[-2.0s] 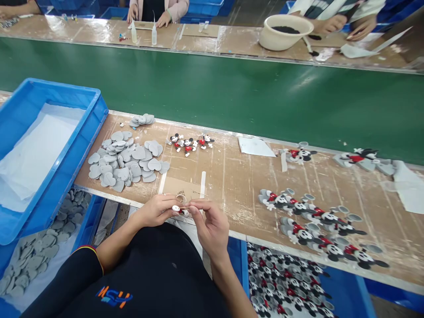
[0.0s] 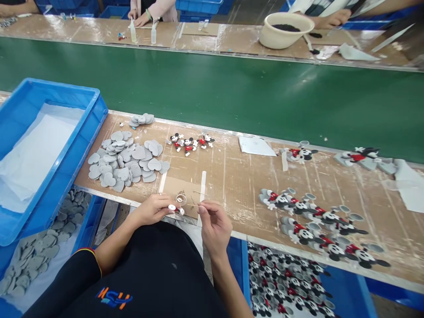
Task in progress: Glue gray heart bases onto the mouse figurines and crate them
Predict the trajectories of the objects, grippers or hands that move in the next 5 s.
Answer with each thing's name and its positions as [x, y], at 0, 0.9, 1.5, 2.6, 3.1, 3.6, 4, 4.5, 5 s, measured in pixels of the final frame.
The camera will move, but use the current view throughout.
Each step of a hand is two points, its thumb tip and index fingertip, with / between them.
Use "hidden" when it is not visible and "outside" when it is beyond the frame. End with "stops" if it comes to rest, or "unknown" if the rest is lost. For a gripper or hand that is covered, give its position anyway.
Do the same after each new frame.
mouse figurine with red shorts: [175, 209] [170, 206] [172, 206] [174, 207] [173, 207] [174, 207] [175, 207] [172, 204] [165, 196]
thin glue applicator stick: [192, 205] [185, 199] [192, 203] [187, 208] [187, 207] [187, 208] [188, 208] [192, 205] [184, 199]
left hand: [176, 211]/[183, 211] [170, 206]/[176, 207] [173, 207]/[178, 206] [174, 208]/[179, 207] [174, 208]/[180, 207] [175, 208]/[181, 208] [175, 208]/[181, 208] [173, 205]/[178, 205] [164, 194]/[169, 195]
right hand: [201, 207]/[199, 207] [187, 199]/[185, 200] [202, 202]/[200, 202] [193, 209]/[191, 209] [192, 209]/[191, 211] [193, 210]/[191, 212] [194, 210]/[191, 212] [199, 206]/[197, 206] [188, 201]/[186, 198]

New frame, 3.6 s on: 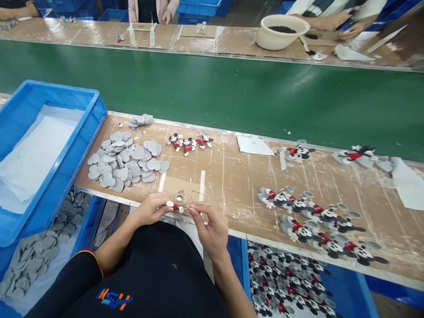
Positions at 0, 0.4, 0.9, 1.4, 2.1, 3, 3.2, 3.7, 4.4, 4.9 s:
mouse figurine with red shorts: [174, 207] [174, 207] [172, 204] [164, 196] [197, 197] [203, 203] [202, 204] [206, 203] [201, 207] [199, 198]
gray heart base: [154, 164] [154, 164] [154, 164] [154, 164] [154, 164] [153, 162] [154, 162] [185, 187] [191, 200] [188, 193]
thin glue applicator stick: [186, 208] [187, 208] [191, 204] [183, 198] hidden hidden hidden hidden hidden hidden
left hand: [174, 208]/[180, 207] [174, 207]/[180, 207] [172, 204]/[177, 204] [163, 194]/[168, 194] [191, 205]/[202, 196] [154, 168]/[157, 166] [154, 168]/[158, 163] [190, 198]/[189, 181] [192, 203]/[193, 190] [191, 196]/[190, 187]
right hand: [192, 209]/[190, 211] [193, 209]/[190, 211] [199, 206]/[197, 205] [187, 201]/[186, 197] [199, 209]/[194, 201] [207, 211]/[210, 200] [212, 209]/[213, 196] [218, 203]/[217, 190] [211, 205]/[210, 189] [199, 206]/[210, 180]

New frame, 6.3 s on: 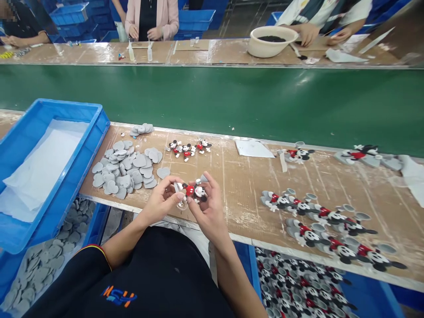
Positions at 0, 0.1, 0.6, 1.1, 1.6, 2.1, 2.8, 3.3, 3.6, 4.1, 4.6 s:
mouse figurine with red shorts: [194, 191] [195, 191] [197, 190] [201, 192] [200, 195] [196, 191] [197, 193] [195, 190] [193, 190] [191, 200] [191, 194]
gray heart base: [178, 189] [180, 189] [183, 187] [186, 190] [182, 191] [179, 191] [181, 194] [181, 197] [181, 200] [180, 209] [181, 204]
left hand: [185, 193]/[184, 185] [186, 194]/[185, 185] [189, 192]/[188, 183] [193, 196]/[192, 185] [189, 196]/[188, 187] [181, 191]/[182, 181] [184, 195]/[185, 185] [187, 204]/[191, 186] [184, 199]/[184, 192] [181, 203]/[179, 199] [178, 195]/[180, 194]
right hand: [188, 196]/[203, 173] [189, 196]/[204, 172] [191, 198]/[211, 173] [192, 200]/[215, 174] [192, 202]/[205, 172] [188, 203]/[199, 182] [187, 200]/[188, 204] [193, 195]/[194, 206] [191, 195]/[190, 203] [185, 205]/[195, 215] [190, 200]/[187, 200]

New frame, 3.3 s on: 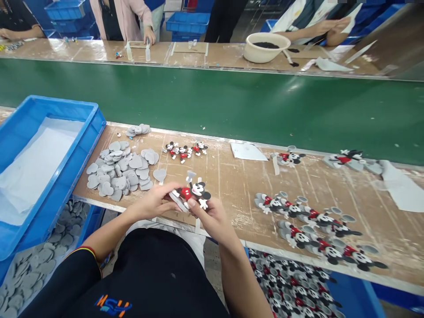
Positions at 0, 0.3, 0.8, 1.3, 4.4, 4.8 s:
mouse figurine with red shorts: [191, 193] [189, 193] [187, 203] [187, 197] hidden [190, 202]
gray heart base: [178, 201] [177, 203] [176, 212] [177, 207] hidden [188, 216]
left hand: [183, 208]/[188, 190] [180, 202]/[180, 195] [177, 207]/[175, 202] [174, 198]/[176, 197] unknown
right hand: [190, 198]/[190, 209] [187, 199]/[186, 206] [181, 209]/[191, 218] [186, 203]/[184, 204] unknown

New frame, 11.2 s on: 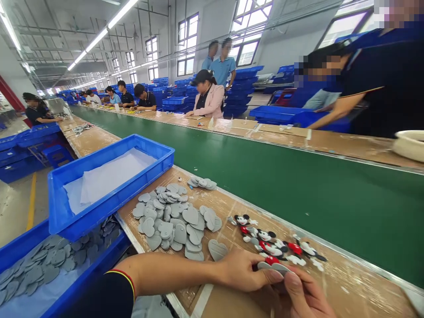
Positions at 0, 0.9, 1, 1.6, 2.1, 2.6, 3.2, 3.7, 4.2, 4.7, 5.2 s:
mouse figurine with red shorts: [272, 257] [272, 257] [272, 258] [282, 264] [290, 275] outside hidden hidden hidden hidden hidden
gray heart base: [274, 270] [273, 271] [272, 272] [277, 277] [279, 287] outside hidden hidden hidden hidden hidden
mouse figurine with red shorts: [303, 251] [303, 251] [303, 251] [303, 251] [303, 251] [303, 251] [303, 251] [303, 251] [303, 251] [262, 264] [256, 263]
left hand: [283, 280]/[271, 284] [288, 277]/[276, 284] [289, 279]/[278, 285] [280, 284]/[272, 277] [264, 278]/[267, 274] [271, 274]/[263, 269] [257, 264]/[250, 265] [255, 262]/[248, 266] [258, 269]/[251, 274] [267, 271]/[278, 257] [268, 278]/[265, 269]

